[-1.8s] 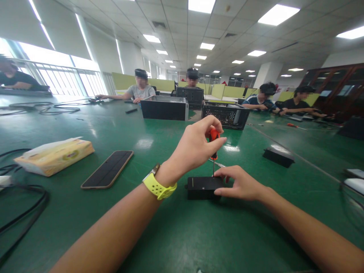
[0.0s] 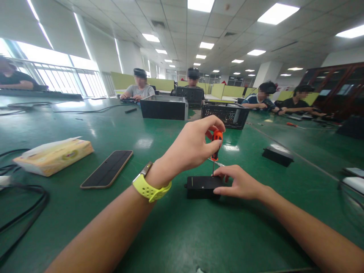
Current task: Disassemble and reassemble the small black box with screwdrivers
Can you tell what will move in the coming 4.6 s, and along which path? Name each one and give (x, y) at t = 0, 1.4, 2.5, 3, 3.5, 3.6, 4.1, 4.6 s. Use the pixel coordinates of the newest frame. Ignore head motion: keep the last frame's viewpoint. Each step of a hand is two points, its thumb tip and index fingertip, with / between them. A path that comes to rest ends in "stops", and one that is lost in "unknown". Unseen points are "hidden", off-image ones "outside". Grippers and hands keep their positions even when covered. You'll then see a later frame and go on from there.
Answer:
orange and black screwdriver: (216, 149) (215, 150) (204, 155) stops
left hand: (217, 142)/(224, 135) (214, 139)/(226, 138) (214, 144)/(210, 138) (216, 143)/(210, 138) (215, 143)/(210, 138) (216, 144)/(210, 138) (210, 144)/(214, 137) (211, 143)/(214, 139)

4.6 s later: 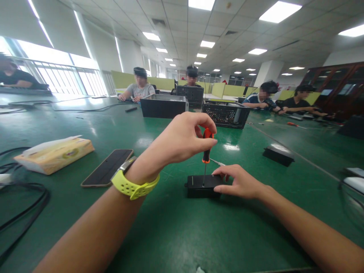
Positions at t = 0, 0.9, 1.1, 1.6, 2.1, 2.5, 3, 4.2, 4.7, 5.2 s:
left hand: (211, 141)/(214, 137) (217, 141)/(217, 138) (221, 142)/(218, 137) (219, 142)/(223, 133) (219, 142)/(220, 137) (214, 141)/(224, 134) (213, 139)/(222, 134) (217, 141)/(217, 138) (219, 140)/(223, 135) (211, 139)/(224, 133)

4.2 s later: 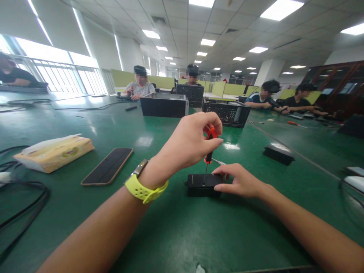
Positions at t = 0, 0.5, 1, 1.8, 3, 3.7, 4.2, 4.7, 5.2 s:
left hand: (219, 140)/(220, 137) (221, 139)/(225, 134) (214, 138)/(226, 132) (211, 152)/(226, 136) (208, 159)/(221, 132) (206, 151)/(221, 131) (217, 142)/(221, 135) (216, 142)/(220, 137) (219, 146)/(220, 143)

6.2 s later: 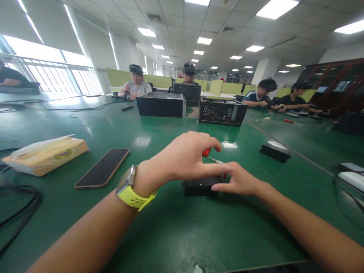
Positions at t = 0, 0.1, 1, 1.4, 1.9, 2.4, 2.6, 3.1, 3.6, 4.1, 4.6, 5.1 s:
orange and black screwdriver: (205, 153) (203, 156) (188, 175) (188, 175) (188, 176) (188, 176) (188, 176) (187, 177) (186, 174) (187, 175) (179, 162) (178, 162)
small black box: (202, 186) (204, 185) (206, 183) (207, 183) (207, 183) (207, 184) (206, 184) (204, 184) (204, 185) (205, 185) (206, 185) (252, 147)
thin clear-handled screwdriver: (218, 162) (218, 162) (218, 162) (226, 158) (235, 160) (235, 161) (235, 164) (229, 174) (231, 167) (226, 157) stops
left hand: (227, 167)/(220, 154) (219, 185)/(211, 159) (204, 189)/(197, 176) (204, 189)/(197, 176) (204, 189)/(197, 177) (204, 188)/(197, 177) (203, 189)/(196, 177) (203, 189)/(196, 178) (202, 188)/(196, 177) (203, 193)/(196, 177) (196, 162)/(188, 163) (194, 162)/(186, 164)
right hand: (213, 190)/(211, 178) (214, 191)/(210, 177) (223, 165)/(225, 160) (233, 157)/(235, 159) (243, 145)/(242, 146) (241, 148)/(240, 148) (241, 155)/(241, 156) (236, 175)/(234, 176) (236, 171)/(235, 173) (227, 158)/(229, 158) (212, 196)/(206, 178) (249, 146)/(257, 148)

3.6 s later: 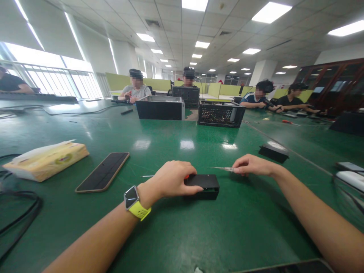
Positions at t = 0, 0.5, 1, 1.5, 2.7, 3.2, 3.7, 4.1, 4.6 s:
orange and black screwdriver: (186, 177) (186, 178) (179, 165) (178, 165) (177, 166) (178, 166) (181, 162) (184, 157) (188, 151)
small black box: (202, 187) (203, 187) (203, 187) (249, 149) (245, 145) stops
small black box: (274, 153) (274, 153) (274, 153) (274, 153) (270, 150) (238, 145) (199, 178) (202, 179) (214, 174)
thin clear-handled screwdriver: (229, 169) (225, 159) stops
left hand: (201, 190)/(195, 179) (202, 195)/(195, 179) (195, 164)/(187, 165) (193, 164)/(186, 166) (190, 166)/(184, 167) (188, 167)/(185, 165) (190, 163)/(195, 161) (186, 157)/(176, 146) (193, 146)/(182, 136)
right hand: (235, 173)/(234, 175) (226, 160)/(228, 160) (211, 198)/(206, 180) (248, 148)/(256, 149) (270, 154)/(278, 148) (243, 146)/(247, 141) (206, 186)/(204, 172) (207, 187)/(204, 171) (214, 180)/(213, 171)

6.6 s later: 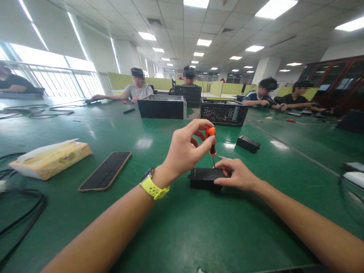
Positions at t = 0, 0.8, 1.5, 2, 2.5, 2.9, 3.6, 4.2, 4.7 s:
orange and black screwdriver: (212, 146) (213, 144) (212, 144) (210, 146) (211, 145) (209, 147) (214, 144) (201, 146) (205, 149)
left hand: (213, 140)/(213, 128) (211, 139)/(215, 127) (211, 138)/(216, 127) (215, 137)/(210, 133) (213, 138)/(215, 131) (217, 141)/(210, 140) (217, 143)/(219, 128) (205, 133)/(209, 127) (210, 138)/(213, 132)

